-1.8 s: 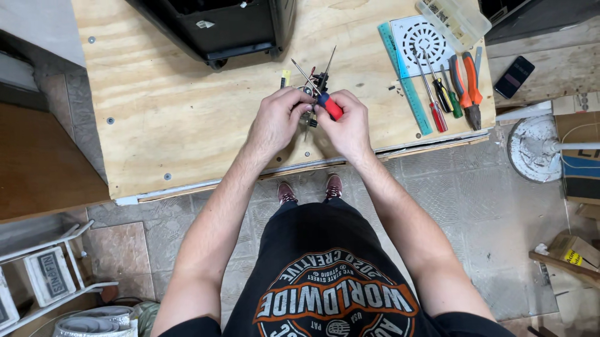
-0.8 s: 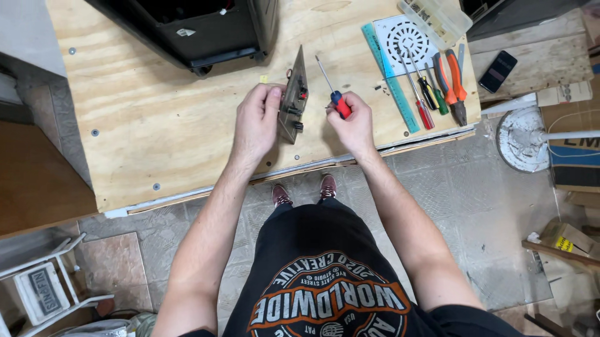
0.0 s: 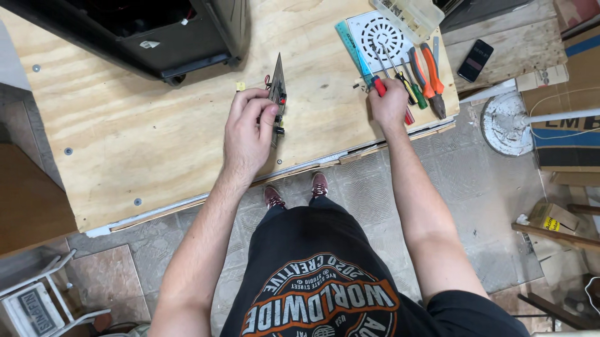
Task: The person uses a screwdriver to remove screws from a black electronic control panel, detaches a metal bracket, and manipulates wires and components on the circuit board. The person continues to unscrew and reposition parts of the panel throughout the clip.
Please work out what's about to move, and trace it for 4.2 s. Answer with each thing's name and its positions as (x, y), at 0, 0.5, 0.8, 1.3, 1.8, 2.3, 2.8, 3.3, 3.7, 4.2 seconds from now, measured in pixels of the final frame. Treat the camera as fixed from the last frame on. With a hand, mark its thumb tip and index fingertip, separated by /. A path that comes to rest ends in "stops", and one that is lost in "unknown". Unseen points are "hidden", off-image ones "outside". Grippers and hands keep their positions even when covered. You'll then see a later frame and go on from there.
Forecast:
black electronic control panel: (277, 96) (280, 94) (285, 94) (288, 95) (284, 96) (301, 113) (315, 125) (323, 127) (322, 126) (271, 129)
red and blue handled screwdriver: (374, 79) (332, 97) (303, 100) (364, 84) (368, 79) (346, 89) (376, 100) (393, 110) (397, 108) (342, 98)
small dark purple strip bracket: (243, 96) (243, 96) (243, 96) (243, 96) (243, 96) (243, 96) (243, 112) (245, 110) (241, 114) (226, 122)
left hand: (274, 104)/(274, 108) (288, 109)/(283, 105) (295, 114)/(291, 108) (301, 118)/(295, 114) (296, 116)/(291, 112) (276, 112)/(278, 100) (244, 124)/(241, 102) (247, 124)/(248, 96) (245, 127)/(246, 94) (223, 119)/(222, 110)
right hand: (372, 89)/(377, 85) (325, 112)/(327, 103) (296, 113)/(298, 106) (365, 91)/(368, 82) (367, 84)/(371, 75) (334, 99)/(332, 88) (360, 113)/(365, 99) (369, 121)/(376, 108) (371, 119)/(378, 106) (315, 112)/(321, 99)

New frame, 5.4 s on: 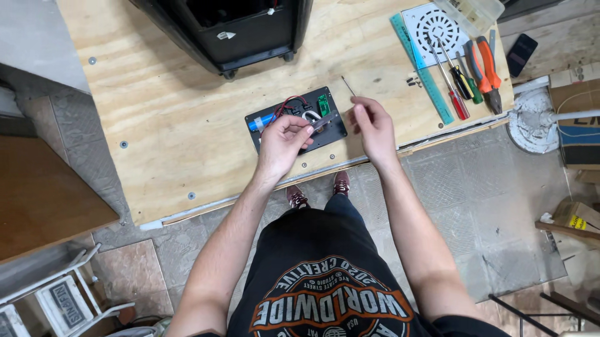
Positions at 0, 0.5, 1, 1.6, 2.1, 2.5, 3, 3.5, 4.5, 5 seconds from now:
red and blue handled screwdriver: (358, 101) (381, 89) (381, 89) (381, 89) (381, 89) (381, 89) (379, 81) (364, 95) stops
small dark purple strip bracket: (322, 122) (340, 130) (353, 120) (386, 101) (416, 71) (414, 76) stops
left hand: (310, 130)/(308, 124) (330, 138)/(334, 140) (337, 121)/(344, 129) (386, 97)/(383, 89) (423, 63)/(426, 62) (423, 64)/(424, 63) (410, 91)/(409, 87) (297, 133)/(296, 128) (302, 140)/(299, 129) (314, 129)/(307, 131)
right hand: (358, 106)/(353, 99) (336, 128)/(346, 112) (372, 104)/(359, 110) (391, 116)/(394, 110) (416, 106)/(414, 113) (416, 109)/(417, 113) (405, 95)/(411, 79) (379, 109)/(381, 98) (369, 111)/(376, 101) (370, 111)/(376, 101)

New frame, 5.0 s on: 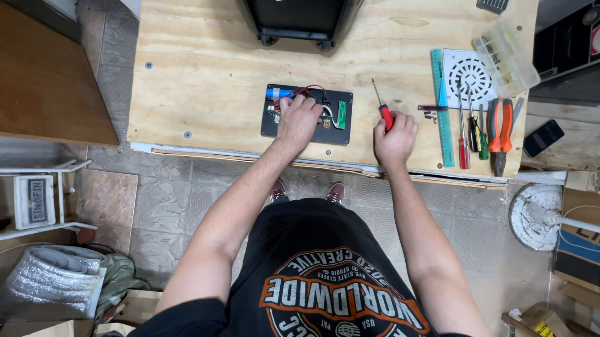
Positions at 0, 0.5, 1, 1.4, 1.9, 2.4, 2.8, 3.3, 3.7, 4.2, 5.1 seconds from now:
black electronic control panel: (307, 114) (307, 116) (307, 117) (309, 116) (314, 114) (320, 116) (317, 102) (315, 100) (317, 89) (315, 92) (320, 89)
red and blue handled screwdriver: (383, 108) (383, 108) (383, 109) (383, 108) (383, 108) (383, 107) (383, 107) (383, 108) (391, 105) (342, 116) (340, 119)
left hand: (325, 117)/(317, 116) (308, 120)/(312, 113) (318, 116)/(284, 104) (309, 122)/(302, 101) (323, 141)/(314, 104) (324, 147)/(315, 103) (315, 117)/(317, 94) (315, 110)/(316, 90) (308, 98)/(317, 68) (308, 97)/(302, 76) (311, 97)/(308, 84)
right hand: (382, 122)/(392, 114) (382, 121)/(391, 115) (381, 122)/(391, 115) (382, 122)/(391, 115) (383, 121)/(392, 115) (383, 121)/(392, 115) (382, 121)/(391, 115) (382, 121)/(391, 115) (395, 116)/(394, 112) (346, 125)/(345, 119) (348, 124)/(341, 129)

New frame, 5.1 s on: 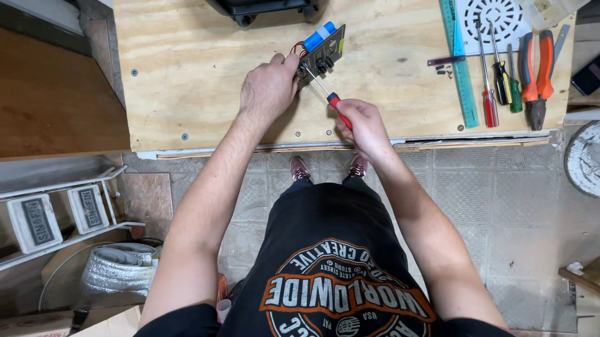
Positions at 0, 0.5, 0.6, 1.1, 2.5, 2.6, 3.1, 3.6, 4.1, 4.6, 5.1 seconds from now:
left hand: (296, 80)/(290, 66) (296, 79)/(290, 64) (296, 79)/(290, 67) (296, 79)/(290, 67) (296, 79)/(292, 57) (296, 78)/(291, 60) (296, 78)/(294, 49) (296, 78)/(293, 54) (296, 77)/(293, 53) (296, 78)/(289, 61) (295, 78)/(292, 55)
right hand: (339, 104)/(332, 111) (335, 106)/(332, 101) (343, 98)/(329, 107) (354, 97)/(352, 91) (345, 111)/(348, 99) (337, 110)/(349, 93) (348, 103)/(340, 113) (347, 104)/(339, 113) (342, 107)/(345, 93) (343, 106)/(346, 94) (347, 103)/(345, 89)

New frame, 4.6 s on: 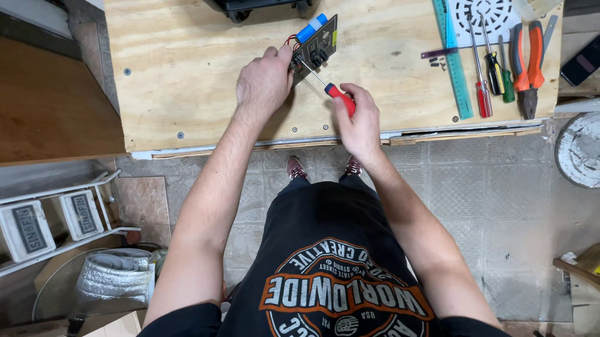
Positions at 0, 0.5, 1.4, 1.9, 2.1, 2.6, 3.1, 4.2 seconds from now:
red and blue handled screwdriver: (331, 90) (330, 90) (330, 85) (361, 79) stops
small dark screw: hidden hidden hidden hidden hidden hidden (296, 59) (416, 86)
right hand: (340, 98)/(343, 86) (344, 95)/(341, 82) (348, 92)/(339, 93) (355, 95)/(370, 91) (348, 92)/(367, 85) (299, 59)/(304, 56) (306, 65)/(304, 60) (416, 93)/(422, 85)

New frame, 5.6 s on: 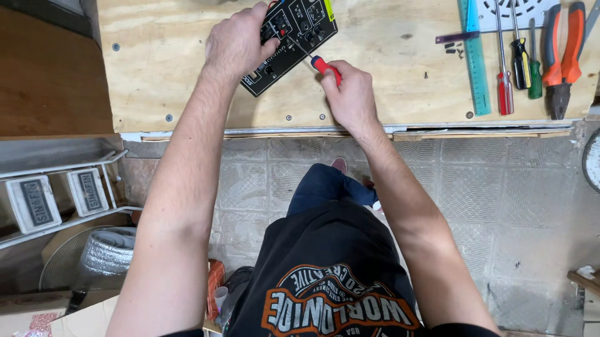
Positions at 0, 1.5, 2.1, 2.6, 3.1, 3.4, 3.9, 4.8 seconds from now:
right hand: (328, 70)/(323, 68) (319, 80)/(319, 60) (327, 74)/(326, 55) (320, 79)/(317, 70) (327, 81)/(319, 66) (319, 76)/(330, 76) (321, 78)/(321, 63) (325, 82)/(328, 65)

